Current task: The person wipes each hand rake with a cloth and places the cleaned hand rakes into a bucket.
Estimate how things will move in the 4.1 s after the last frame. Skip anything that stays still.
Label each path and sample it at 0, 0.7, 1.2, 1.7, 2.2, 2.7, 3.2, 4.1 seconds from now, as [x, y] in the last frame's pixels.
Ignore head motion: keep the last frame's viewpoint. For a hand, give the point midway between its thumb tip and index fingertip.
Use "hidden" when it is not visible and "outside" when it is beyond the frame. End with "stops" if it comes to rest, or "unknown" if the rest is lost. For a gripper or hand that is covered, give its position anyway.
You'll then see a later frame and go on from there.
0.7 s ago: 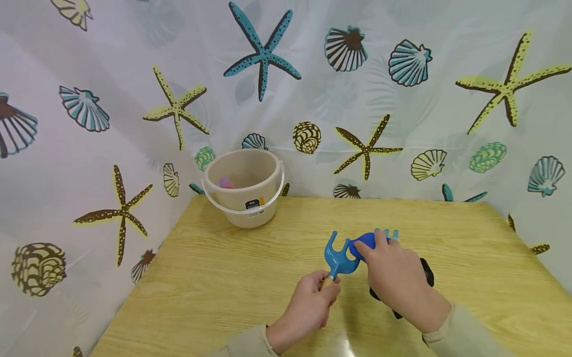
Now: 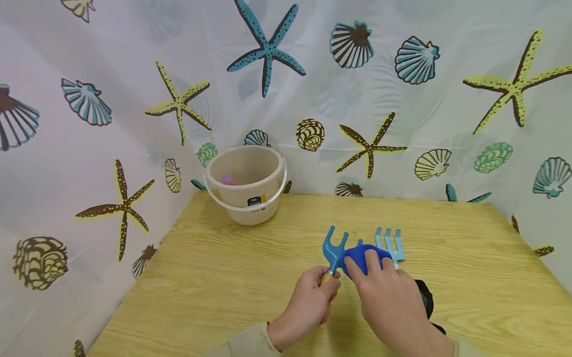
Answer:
blue hand rake with wooden handle: [333, 269] [331, 273] [341, 272] [345, 275] [331, 269] [335, 271] [328, 263] [326, 262]
blue and black cloth: [368, 260] [351, 250] [349, 246] [357, 242] [360, 265] [372, 246] [356, 263] [356, 264]
left hand: [340, 275] [339, 276] [346, 277] [351, 283] [340, 276] [342, 277] [334, 274] [333, 271]
right hand: [351, 267] [338, 264] [341, 260] [351, 250] [353, 270] [361, 250] [349, 269] [341, 257]

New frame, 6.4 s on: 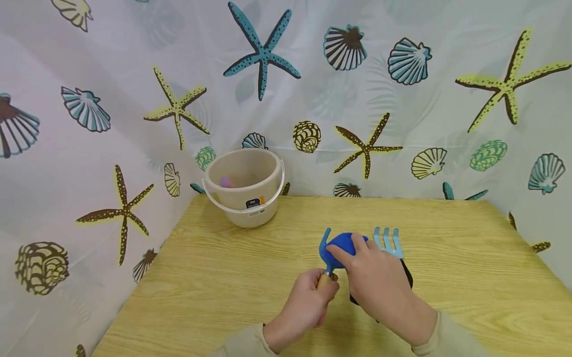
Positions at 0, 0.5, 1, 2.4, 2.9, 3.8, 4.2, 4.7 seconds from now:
blue hand rake with wooden handle: [329, 270] [326, 280] [338, 278] [330, 271] [328, 261] [340, 277] [345, 280] [337, 273]
blue and black cloth: [348, 248] [342, 258] [350, 232] [367, 250] [363, 257] [348, 252] stops
left hand: [338, 279] [337, 284] [343, 286] [335, 274] [331, 271] [344, 289] [346, 291] [343, 284]
right hand: [338, 253] [335, 266] [343, 234] [352, 249] [349, 257] [340, 259] [339, 259] [345, 255]

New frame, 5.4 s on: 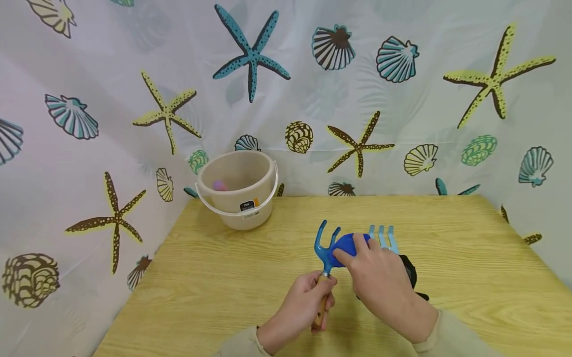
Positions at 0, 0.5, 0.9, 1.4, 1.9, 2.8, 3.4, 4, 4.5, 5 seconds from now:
blue hand rake with wooden handle: [326, 270] [321, 266] [321, 268] [321, 267] [327, 274] [333, 276] [335, 281] [330, 275] [329, 275] [326, 267]
blue and black cloth: [350, 247] [348, 254] [358, 235] [348, 248] [349, 238] [339, 243] [341, 244] [349, 248] [355, 236] [356, 253]
left hand: [337, 278] [330, 275] [331, 275] [331, 274] [335, 280] [341, 287] [342, 292] [338, 284] [338, 282] [334, 274]
right hand: [344, 257] [343, 259] [349, 242] [337, 260] [341, 245] [331, 257] [335, 254] [343, 256] [344, 247] [344, 254]

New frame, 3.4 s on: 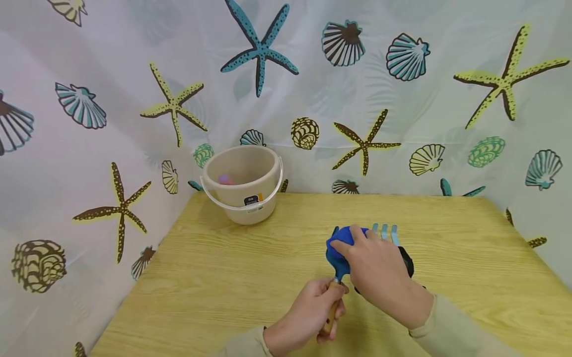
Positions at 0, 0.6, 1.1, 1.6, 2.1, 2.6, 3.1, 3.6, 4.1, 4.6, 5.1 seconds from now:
blue hand rake with wooden handle: [339, 278] [334, 272] [334, 271] [330, 264] [328, 265] [327, 267] [329, 267] [325, 266] [280, 219] [241, 166] [242, 167]
blue and black cloth: [346, 241] [354, 245] [360, 234] [360, 251] [358, 251] [347, 258] [349, 260] [369, 246] [383, 241] [382, 252] [395, 263]
left hand: [346, 289] [342, 281] [342, 279] [338, 270] [336, 271] [337, 277] [338, 278] [332, 270] [288, 227] [243, 173] [248, 164]
right hand: [339, 251] [347, 253] [348, 244] [348, 251] [348, 252] [341, 265] [342, 268] [361, 252] [369, 243] [370, 258] [383, 271]

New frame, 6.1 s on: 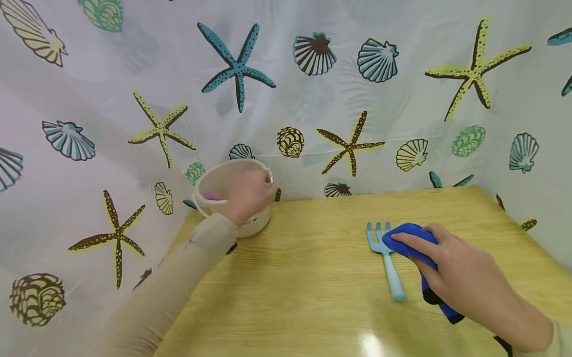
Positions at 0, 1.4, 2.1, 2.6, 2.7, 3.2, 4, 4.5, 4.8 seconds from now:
light blue plastic hand rake: [387, 260] [368, 251] [328, 256] [325, 263] [322, 263] [313, 271] [309, 268] stops
blue and black cloth: [416, 248] [424, 253] [365, 249] [355, 240] [352, 247] [350, 240] [338, 245] [348, 224] [348, 221]
left hand: [275, 189] [368, 259] [339, 269] [339, 279] [338, 278] [332, 282] unknown
right hand: [398, 246] [403, 247] [354, 246] [347, 244] [344, 248] [343, 244] [334, 248] [336, 231] [336, 228]

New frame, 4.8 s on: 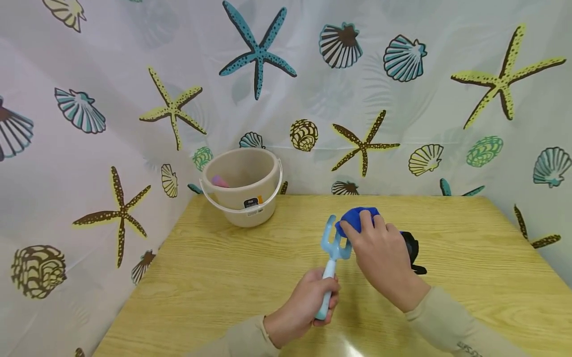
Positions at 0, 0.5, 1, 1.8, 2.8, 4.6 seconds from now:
blue and black cloth: [361, 221] [345, 229] [343, 246] [355, 242] [365, 223] [360, 223]
right hand: [348, 227] [337, 237] [336, 248] [347, 248] [350, 230] [343, 230]

